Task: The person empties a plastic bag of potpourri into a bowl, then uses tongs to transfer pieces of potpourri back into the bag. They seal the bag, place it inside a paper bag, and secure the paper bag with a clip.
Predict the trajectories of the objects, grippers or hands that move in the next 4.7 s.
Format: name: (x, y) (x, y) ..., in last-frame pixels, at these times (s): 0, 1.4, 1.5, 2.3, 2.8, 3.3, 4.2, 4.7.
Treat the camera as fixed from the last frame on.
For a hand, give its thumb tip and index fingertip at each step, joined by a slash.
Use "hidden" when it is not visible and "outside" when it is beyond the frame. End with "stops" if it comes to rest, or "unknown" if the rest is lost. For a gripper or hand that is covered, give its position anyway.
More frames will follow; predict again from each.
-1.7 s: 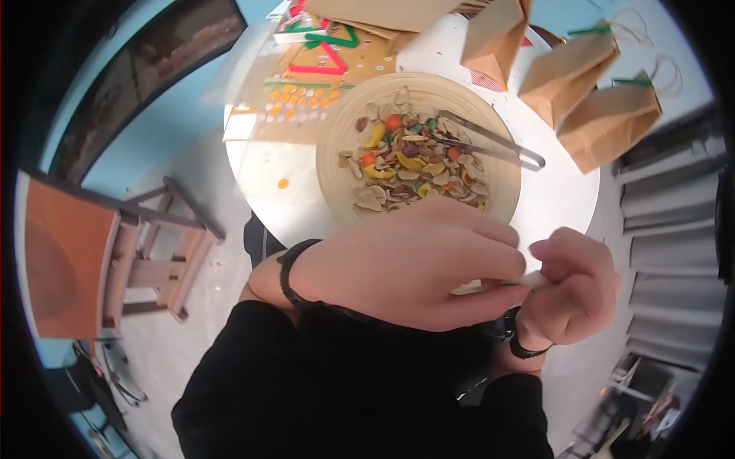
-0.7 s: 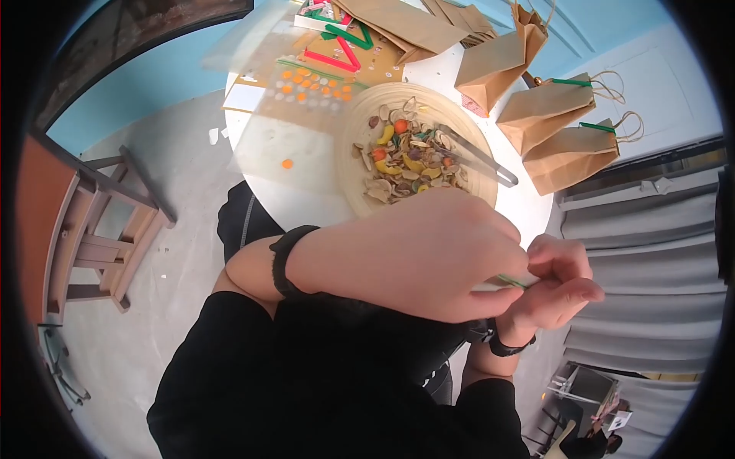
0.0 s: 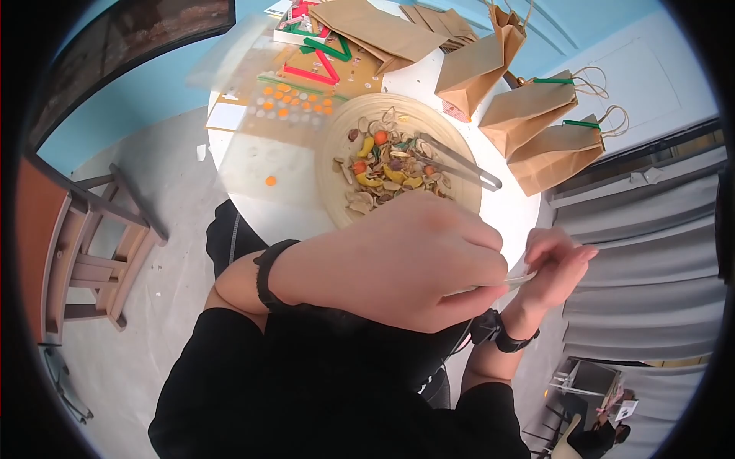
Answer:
filled clear zip bag of potpourri: (505, 283) (484, 332) (498, 337) (535, 376) (528, 377) (545, 380) (586, 361) (595, 356)
brown paper bag with orange tape: (477, 71) (477, 71) (477, 71) (487, 69) (569, 39) (588, 309) (540, 309) (533, 332)
left hand: (483, 291)/(469, 285) (540, 324)/(538, 319) (548, 337)/(544, 332) (511, 28)/(499, 31) (581, 6)/(571, 6) (613, 294)/(612, 285) (577, 303)/(575, 290) (572, 325)/(567, 322)
right hand: (600, 251)/(529, 261) (483, 331)/(482, 319) (495, 336)/(492, 325) (562, 371)/(554, 364) (553, 374)/(550, 365) (564, 386)/(563, 379) (597, 367)/(599, 364) (604, 367)/(610, 368)

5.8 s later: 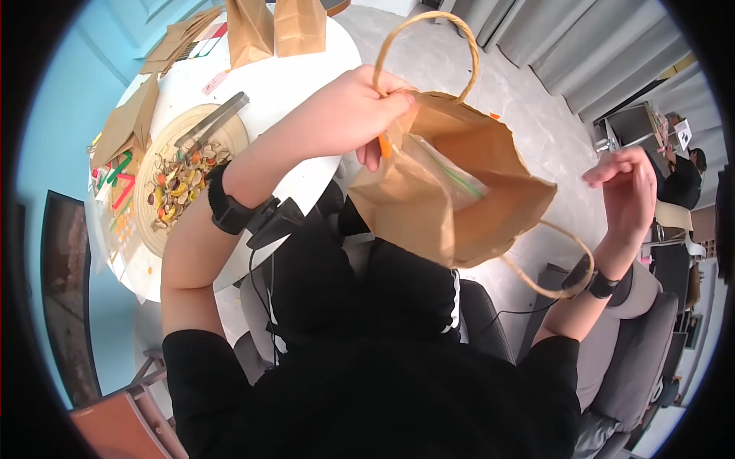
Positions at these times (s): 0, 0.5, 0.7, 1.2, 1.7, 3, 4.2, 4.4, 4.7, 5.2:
brown paper bag with orange tape: (448, 184) (420, 210) (398, 214) (226, 325) (213, 371) (162, 367) (190, 50) (192, 62) stops
red plastic sealing clip: (124, 188) (124, 188) (124, 188) (124, 188) (123, 189) (126, 336) (180, 1) (191, 2) stops
left hand: (411, 99)/(414, 116) (403, 158)/(408, 154) (252, 232)/(301, 188) (153, 368)/(146, 352) (166, 409)/(161, 399) (122, 379)/(109, 360) (159, 49)/(162, 54) (120, 125)/(125, 128) (109, 150)/(119, 162) (113, 156)/(123, 162)
right hand: (636, 173)/(610, 150) (448, 218)/(451, 154) (438, 176)/(435, 140) (105, 251)/(117, 253) (130, 183)/(130, 177) (145, 339)/(115, 315) (386, 176)/(381, 172) (367, 186)/(363, 182) (330, 199)/(324, 195) (323, 212)/(318, 210)

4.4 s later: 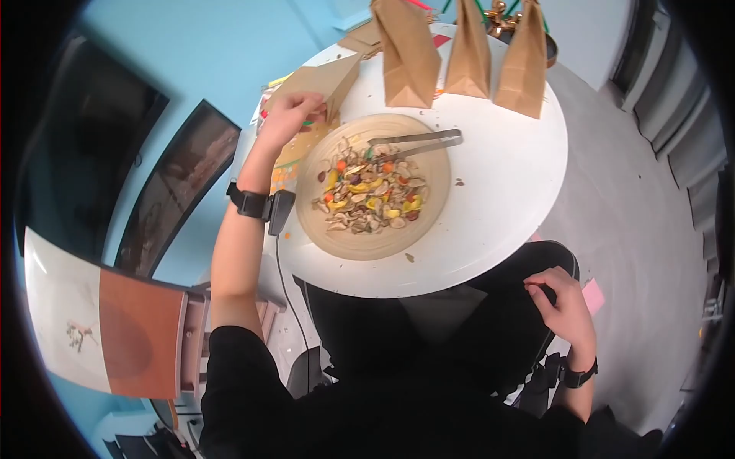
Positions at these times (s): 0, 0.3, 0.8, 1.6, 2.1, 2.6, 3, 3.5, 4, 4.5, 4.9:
clear zip bag with orange dots: (287, 195) (287, 195) (287, 195) (228, 214) (289, 275) (295, 296) (306, 284) (239, 179) (269, 163) (279, 171) (291, 170)
metal tongs: (416, 143) (416, 143) (416, 143) (416, 143) (416, 143) (416, 143) (416, 143) (421, 142) (383, 129) (412, 112) (437, 132)
left hand: (319, 97)/(321, 100) (293, 108)/(299, 123) (295, 116)/(304, 126) (220, 212)/(215, 207) (241, 249)/(223, 244) (282, 305)/(283, 304) (257, 293)/(243, 300) (207, 167)/(210, 158) (244, 147)/(244, 142) (256, 157)/(257, 154) (272, 155)/(274, 155)
right hand: (535, 289)/(534, 284) (501, 285)/(498, 279) (488, 290)/(484, 285) (445, 265)/(435, 257) (315, 291)/(325, 287) (320, 307)/(340, 309) (364, 267)/(375, 272) (434, 142)/(448, 128) (358, 120)/(367, 115) (391, 98)/(403, 103) (419, 111)/(426, 119)

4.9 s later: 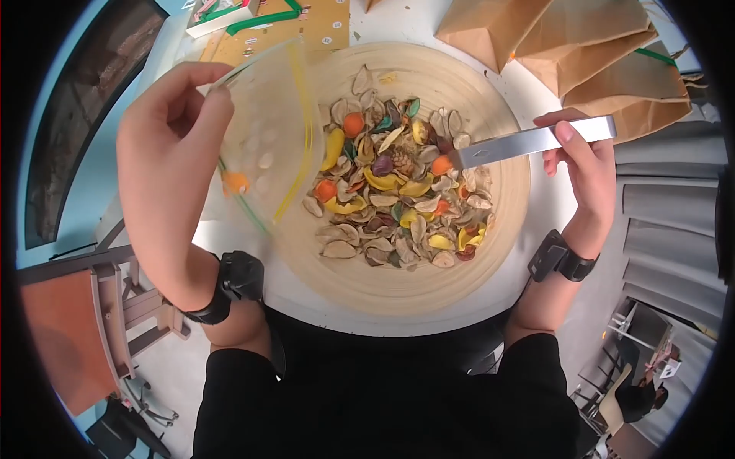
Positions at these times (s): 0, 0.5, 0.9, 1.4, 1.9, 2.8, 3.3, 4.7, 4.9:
clear zip bag with orange dots: (264, 138) (291, 182) (283, 185) (279, 172) (275, 167) (239, 130) (221, 131) (282, 148) (285, 155)
metal tongs: (534, 141) (499, 172) (465, 197) (489, 144) (465, 171) (459, 125) (440, 116) (519, 128) (508, 136)
loose potpourri pieces: (400, 184) (400, 184) (404, 207) (389, 201) (390, 203) (387, 190) (387, 190) (409, 193) (410, 195)
left hand: (218, 93)/(222, 88) (267, 134)/(263, 119) (255, 134)/(255, 124) (239, 124)/(247, 103) (213, 123)/(235, 97) (163, 101)/(175, 70) (156, 104)/(171, 72) (243, 90)/(246, 70) (255, 97)/(260, 76)
right hand: (556, 122)/(540, 124) (506, 165)/(502, 149) (516, 185)/(504, 154) (523, 135)/(516, 118) (487, 168)/(486, 148) (478, 146)/(487, 97) (448, 132)/(451, 89) (525, 108)/(517, 109) (511, 121)/(495, 119)

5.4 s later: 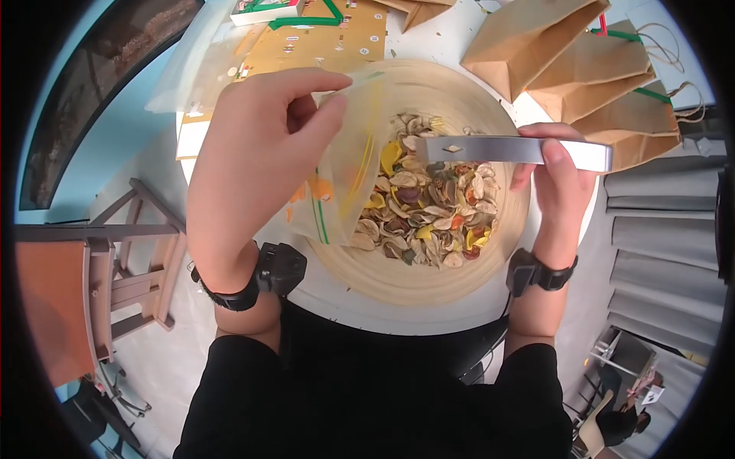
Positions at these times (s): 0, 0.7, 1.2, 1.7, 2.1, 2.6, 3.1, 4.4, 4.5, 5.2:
clear zip bag with orange dots: (341, 161) (331, 150) (333, 154) (339, 143) (339, 147) (339, 143) (340, 144) (327, 137) (327, 137) (331, 145)
metal tongs: (514, 151) (490, 136) (501, 137) (548, 153) (516, 164) (521, 150) (513, 146) (543, 149) (538, 146) (504, 142)
left hand: (334, 105)/(334, 87) (311, 91)/(312, 78) (315, 92)/(315, 81) (318, 88)/(322, 74) (326, 90)/(327, 76) (322, 87)/(323, 76) (327, 88)/(330, 76) (311, 75)/(312, 68) (311, 75)/(312, 69) (313, 88)/(317, 77)
right hand: (540, 144)/(520, 128) (511, 125)/(494, 120) (533, 133)/(512, 118) (566, 132)/(555, 142) (525, 151)/(511, 154) (567, 144)/(535, 127) (531, 134)/(514, 139) (564, 139)/(547, 135) (558, 133)/(544, 135) (533, 137)/(514, 120)

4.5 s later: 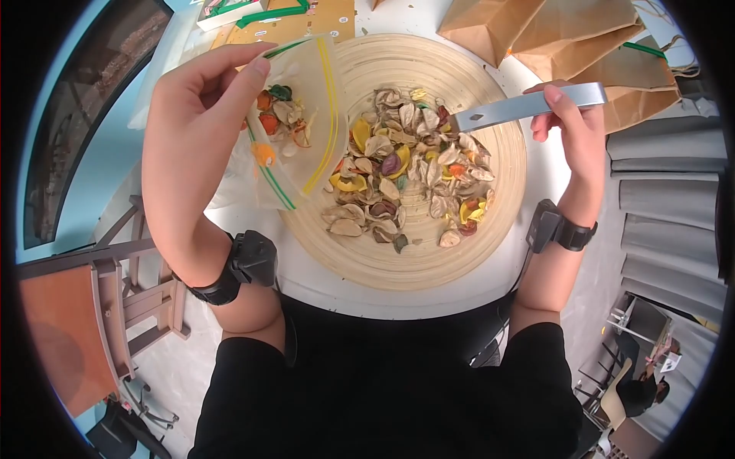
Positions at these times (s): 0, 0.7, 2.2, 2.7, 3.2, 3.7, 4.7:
clear zip bag with orange dots: (293, 124) (298, 131) (271, 113) (287, 120) (292, 123) (258, 111) (281, 115)
metal tongs: (528, 107) (483, 102) (464, 123) (444, 152) (471, 133) (486, 143) (506, 158)
loose potpourri pieces: (409, 170) (401, 171) (394, 170) (393, 174) (392, 177) (393, 163) (408, 158)
left hand: (265, 64)/(269, 58) (269, 76)/(276, 65) (223, 57)/(235, 48) (250, 66)/(259, 56) (259, 70)/(263, 63) (206, 56)/(214, 51) (240, 56)/(245, 53)
right hand: (547, 91)/(533, 95) (515, 92)/(492, 77) (474, 119)/(468, 101) (433, 164)/(429, 131) (477, 158)/(478, 105) (427, 216)/(424, 186) (509, 154)/(502, 149)

